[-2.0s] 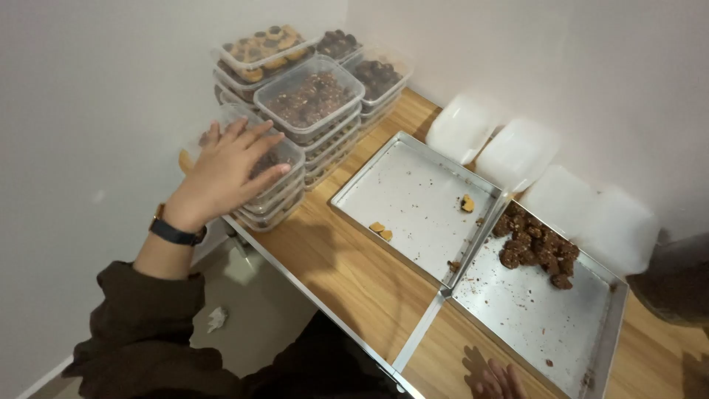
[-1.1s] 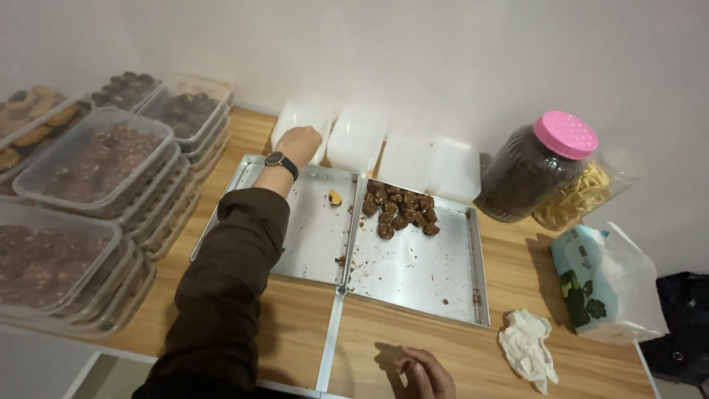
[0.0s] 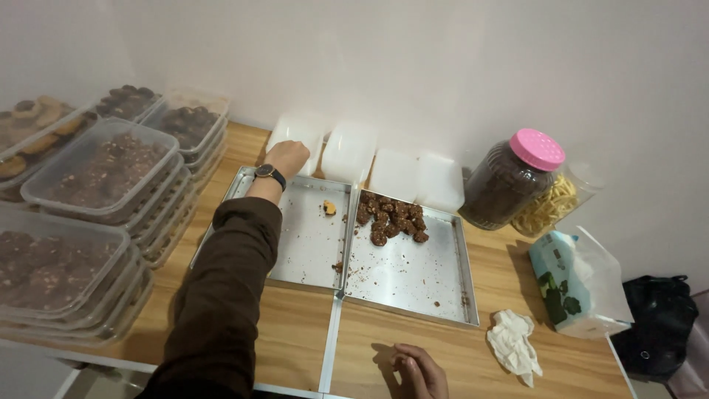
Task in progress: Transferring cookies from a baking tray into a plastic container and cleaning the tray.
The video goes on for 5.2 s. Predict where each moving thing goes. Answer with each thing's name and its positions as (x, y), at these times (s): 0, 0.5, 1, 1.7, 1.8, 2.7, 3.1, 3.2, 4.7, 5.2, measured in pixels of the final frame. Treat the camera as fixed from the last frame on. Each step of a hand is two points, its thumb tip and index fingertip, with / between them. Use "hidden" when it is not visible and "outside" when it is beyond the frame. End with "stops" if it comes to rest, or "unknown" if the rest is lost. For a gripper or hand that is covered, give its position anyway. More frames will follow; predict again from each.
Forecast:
clear plastic container: (297, 135) (292, 140) (292, 141) (488, 395) (492, 386) outside outside outside (451, 313) (391, 323)
crumpled white tissue: (514, 345) (514, 345) (514, 345) (514, 345) (514, 345) outside outside outside outside (528, 352)
left hand: (288, 156)/(293, 166) (293, 142)/(296, 145) (317, 124)/(322, 121) outside/(500, 344) outside/(501, 332) outside/(576, 363) outside/(596, 385) outside/(589, 395) (418, 254)/(475, 251) (392, 326)/(364, 254)
right hand: (408, 357)/(394, 350) (407, 356)/(393, 349) (413, 361)/(410, 348) (491, 395)/(505, 359) (487, 398)/(504, 364) outside outside outside outside outside/(424, 385)

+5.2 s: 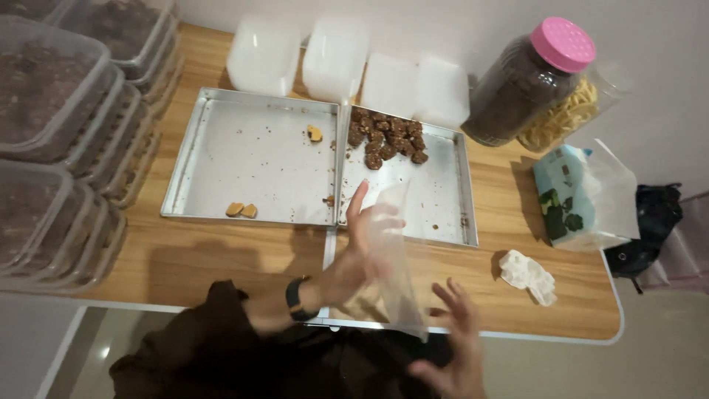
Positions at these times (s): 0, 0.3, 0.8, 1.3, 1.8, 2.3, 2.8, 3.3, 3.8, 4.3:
clear plastic container: (393, 260) (373, 277) (367, 274) (369, 265) stops
chocolate nut cookie: hidden hidden hidden hidden (413, 148) (401, 148) (386, 164) (344, 259) (346, 253) (343, 242)
left hand: (395, 265)/(361, 186) (364, 322)/(339, 242) (345, 309)/(324, 252) (255, 255)/(264, 257) (291, 257)/(283, 232) (300, 259)/(299, 239) (314, 272)/(314, 241) (317, 288)/(327, 262) stops
right hand: (413, 371)/(426, 314) (399, 324)/(393, 311) (386, 312)/(379, 300) (457, 283)/(452, 291) (420, 152)/(415, 139) (412, 152)/(407, 142) (397, 168)/(396, 164) (361, 256)/(358, 250) (367, 279)/(352, 255) (365, 270)/(345, 245)

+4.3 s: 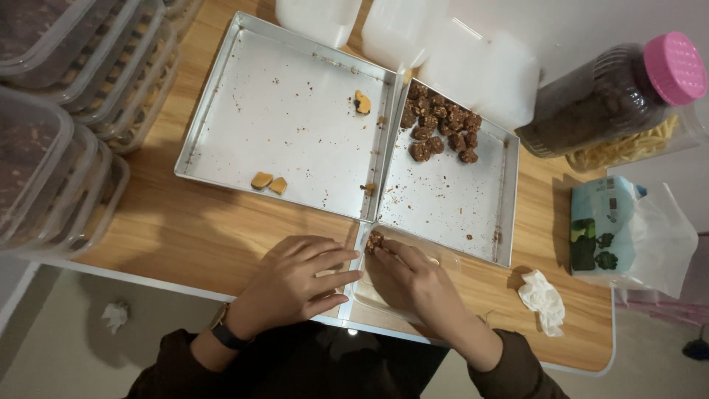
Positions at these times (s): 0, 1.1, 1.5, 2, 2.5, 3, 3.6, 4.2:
chocolate nut cookie: hidden (461, 124) (471, 139) (412, 266) (407, 261) (396, 261) (396, 248) (392, 246)
left hand: (349, 293)/(361, 274) (348, 301)/(360, 276) (347, 303)/(359, 276) (347, 301)/(359, 277) (349, 301)/(362, 275) (349, 300)/(361, 276) (350, 303)/(362, 276) (350, 309)/(363, 280)
right hand: (391, 274)/(378, 247) (458, 128)/(458, 107) (455, 138)/(458, 127) (423, 283)/(421, 271) (398, 285)/(411, 265) (403, 280)/(400, 262) (405, 273)/(402, 251) (399, 269)/(397, 250)

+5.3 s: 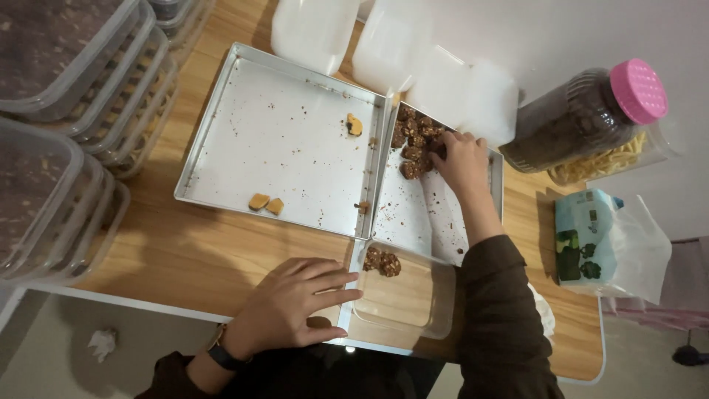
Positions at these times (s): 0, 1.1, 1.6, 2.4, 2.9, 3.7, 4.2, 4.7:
chocolate nut cookie: (438, 147) (414, 290) (415, 277) (405, 267) stops
chocolate nut cookie: (424, 164) (424, 164) (424, 164) (424, 164) (424, 164) (423, 165) (443, 265) (426, 295)
right hand: (433, 155)/(444, 147) (427, 293)/(425, 272) (416, 293)/(416, 274) (407, 281)/(408, 267) (410, 282)/(409, 272) (427, 175)/(427, 161) (447, 274)/(438, 266) (432, 288)/(422, 282)

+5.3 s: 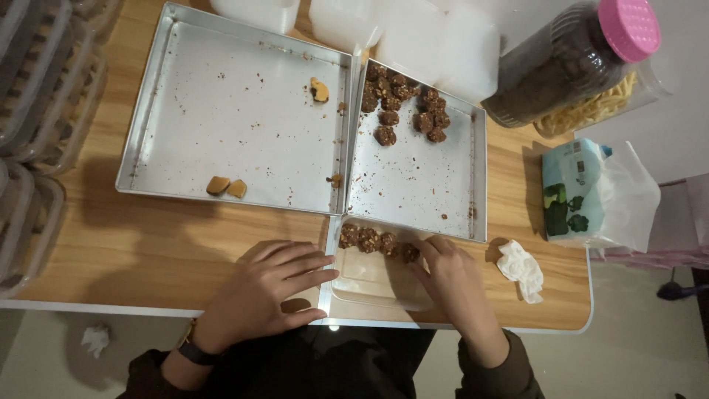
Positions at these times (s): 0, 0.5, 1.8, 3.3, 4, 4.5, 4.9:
chocolate nut cookie: (384, 135) (384, 135) (386, 136) (379, 138) (377, 171) (346, 262) (344, 264)
right hand: (415, 264)/(410, 240) (407, 259)/(413, 237) (396, 158)/(387, 132) (388, 152)/(375, 130) (375, 181)/(374, 164) (351, 276)/(350, 261) (348, 278)/(348, 262)

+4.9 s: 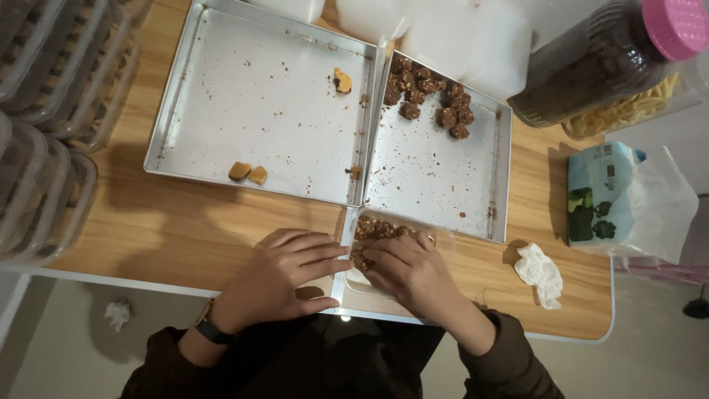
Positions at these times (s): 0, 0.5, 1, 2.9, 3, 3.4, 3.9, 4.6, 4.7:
chocolate nut cookie: (446, 117) (446, 117) (446, 117) (452, 138) (461, 135) (453, 266) (386, 259) (378, 262) (376, 262)
right hand: (364, 271)/(366, 255) (359, 265)/(362, 252) (359, 267)/(363, 246) (446, 144)/(441, 135) (451, 145)/(454, 129) (460, 275)/(455, 264) (390, 264)/(376, 251) (378, 270)/(380, 258) (378, 271)/(378, 258)

